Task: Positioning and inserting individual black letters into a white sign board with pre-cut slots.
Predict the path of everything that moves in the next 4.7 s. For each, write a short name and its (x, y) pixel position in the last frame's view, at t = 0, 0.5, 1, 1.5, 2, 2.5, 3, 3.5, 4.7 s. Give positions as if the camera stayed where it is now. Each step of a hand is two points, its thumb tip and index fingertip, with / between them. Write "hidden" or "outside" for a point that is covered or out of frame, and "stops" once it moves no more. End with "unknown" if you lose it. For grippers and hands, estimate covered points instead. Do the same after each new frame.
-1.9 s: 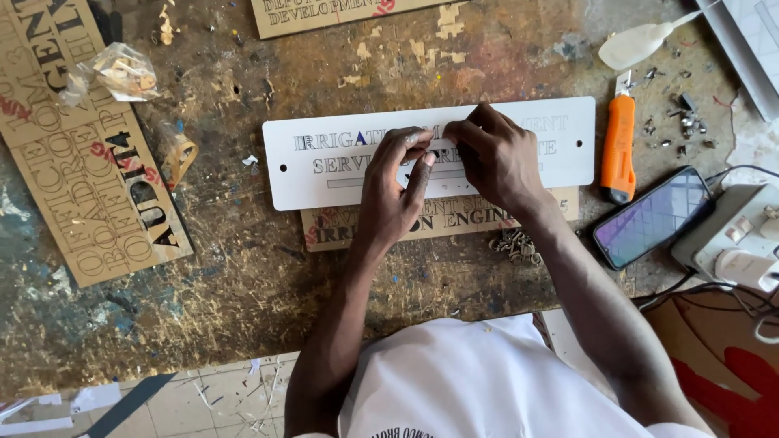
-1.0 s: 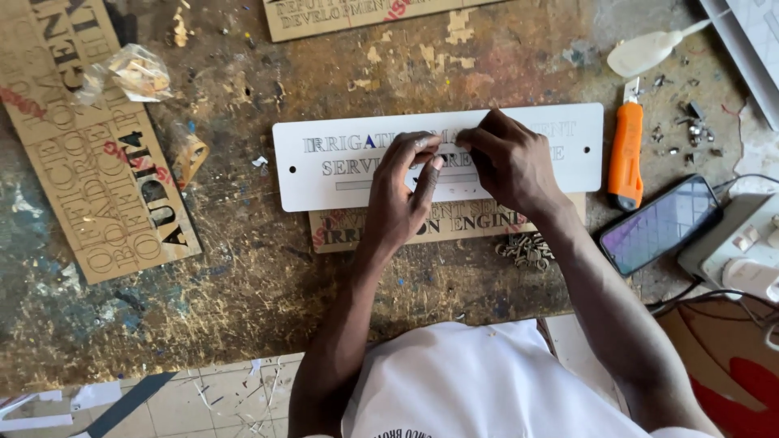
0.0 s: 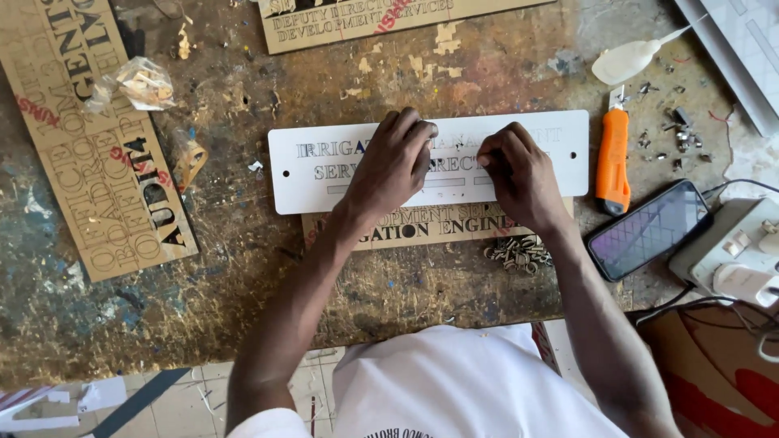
left hand: (428, 145)/(434, 140) (428, 145)/(432, 144) (426, 141)/(433, 137) (411, 138)/(427, 121) (416, 136)/(427, 126) (420, 137)/(427, 127) (418, 136)/(426, 125) stops
right hand: (481, 154)/(480, 153) (454, 143)/(447, 147) (467, 147)/(460, 154) (454, 204)/(442, 180) (457, 142)/(456, 142) (456, 143)/(442, 144) (460, 151)/(453, 154) (437, 139)/(432, 137) (446, 130)/(445, 134)

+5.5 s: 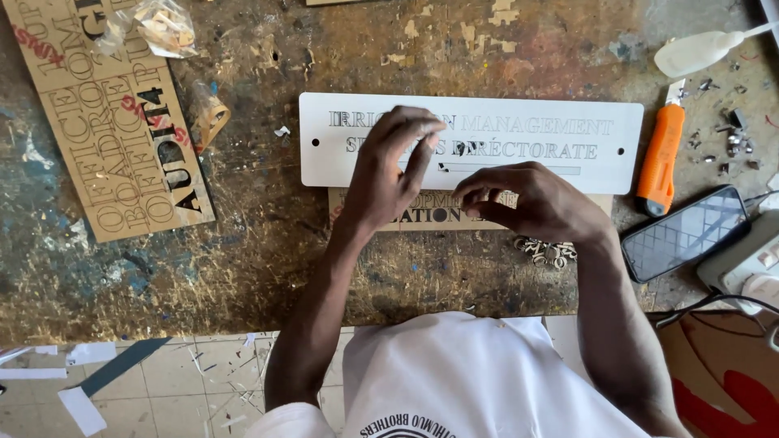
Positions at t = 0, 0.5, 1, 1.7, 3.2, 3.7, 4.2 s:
left hand: (429, 138)/(444, 126) (431, 154)/(444, 145) (431, 152)/(445, 144) (428, 151)/(437, 135) (429, 149)/(437, 134) (420, 146)/(423, 112) (416, 142)/(410, 102)
right hand: (471, 212)/(453, 200) (469, 189)/(456, 177) (471, 181)/(456, 171) (464, 124)/(455, 128) (448, 116)/(448, 120) (458, 185)/(454, 196) (439, 119)/(434, 121)

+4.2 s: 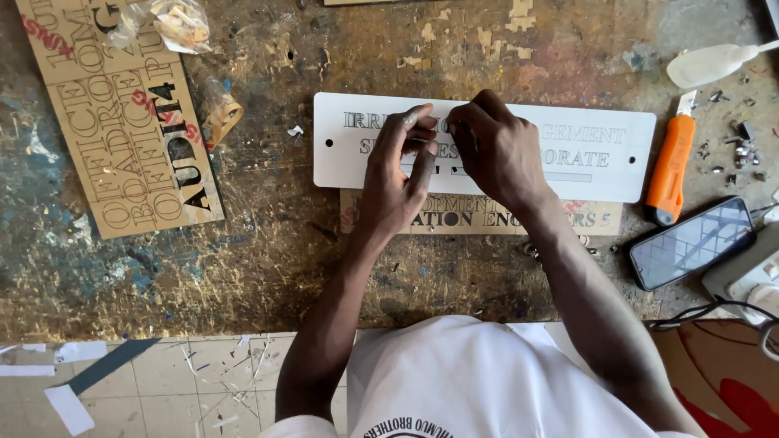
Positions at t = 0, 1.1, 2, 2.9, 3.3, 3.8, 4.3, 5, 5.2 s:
left hand: (434, 145)/(430, 105) (437, 147)/(437, 112) (437, 148)/(439, 113) (395, 129)/(395, 102) (397, 128)/(397, 103) (400, 130)/(401, 105) (404, 131)/(405, 106) (407, 131)/(408, 108) (415, 133)/(415, 111)
right hand: (456, 123)/(450, 125) (459, 128)/(450, 134) (465, 134)/(460, 137) (444, 122)/(438, 125) (445, 117)/(439, 122) (444, 120)/(440, 124) (455, 146)/(449, 150) (481, 142)/(460, 138) (473, 203)/(449, 203)

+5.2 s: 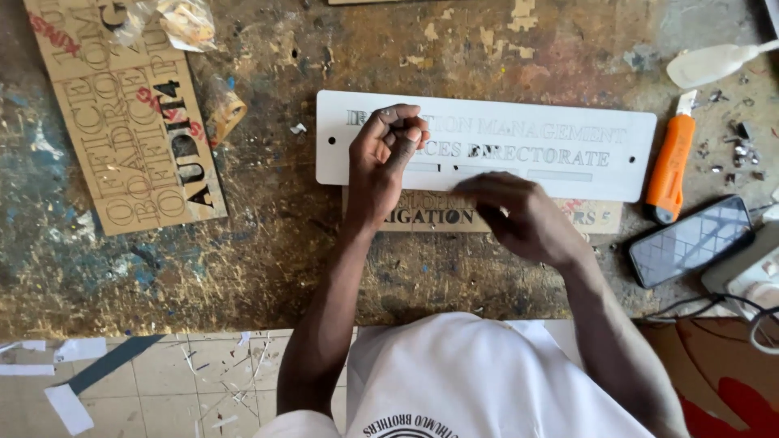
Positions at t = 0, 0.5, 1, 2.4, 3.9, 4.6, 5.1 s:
left hand: (417, 133)/(418, 111) (428, 142)/(430, 118) (400, 134)/(400, 114) (405, 133)/(405, 108) (437, 217)/(443, 209) (441, 229)/(459, 196) (452, 239)/(470, 194)
right hand: (475, 202)/(451, 202) (483, 178)/(477, 161) (435, 112)/(434, 111) (457, 163)/(444, 174) (462, 211)/(448, 209) (488, 216)/(465, 211) (515, 221)/(493, 230)

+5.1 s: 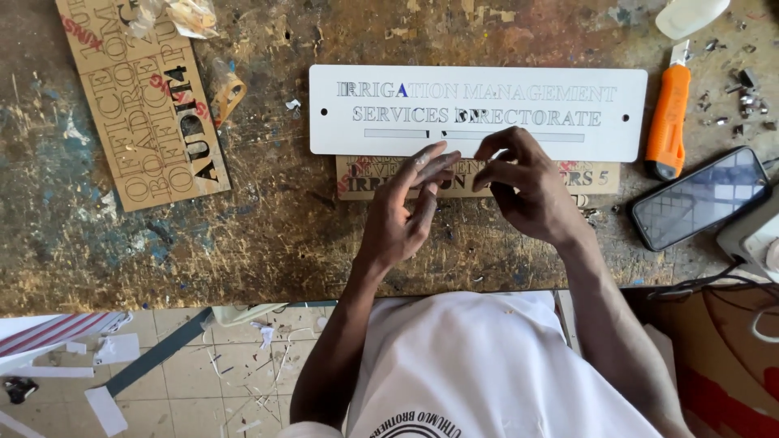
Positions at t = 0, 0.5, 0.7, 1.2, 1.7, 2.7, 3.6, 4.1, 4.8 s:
left hand: (432, 193)/(444, 143) (392, 116)/(401, 91) (392, 108)/(380, 61) (387, 107)/(373, 68) (387, 106)/(374, 68) (382, 104)/(375, 69) (366, 98)/(367, 72) (341, 86)/(344, 69) (337, 89)/(332, 68)
right hand: (498, 178)/(475, 186) (441, 125)/(433, 121) (406, 81)/(405, 83) (406, 82)/(399, 82) (405, 84)/(402, 88) (415, 108)/(414, 111) (411, 155)/(393, 129) (408, 137)/(400, 136) (402, 83)/(393, 88)

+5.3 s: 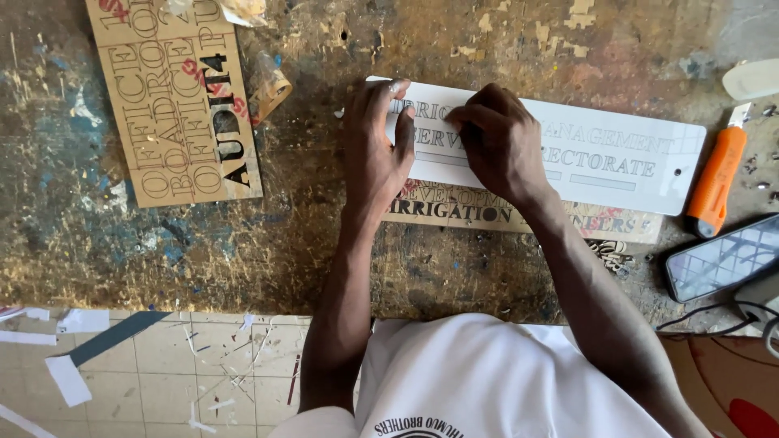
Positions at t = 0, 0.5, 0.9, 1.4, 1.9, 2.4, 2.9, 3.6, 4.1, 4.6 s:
right hand: (457, 118)/(452, 121) (451, 120)/(451, 105) (452, 101)/(455, 107) (486, 121)/(483, 126) (470, 173)/(451, 166) (466, 233)/(445, 205) (450, 114)/(448, 102) (450, 114)/(441, 116) (440, 107)/(444, 113) (481, 199)/(468, 206)

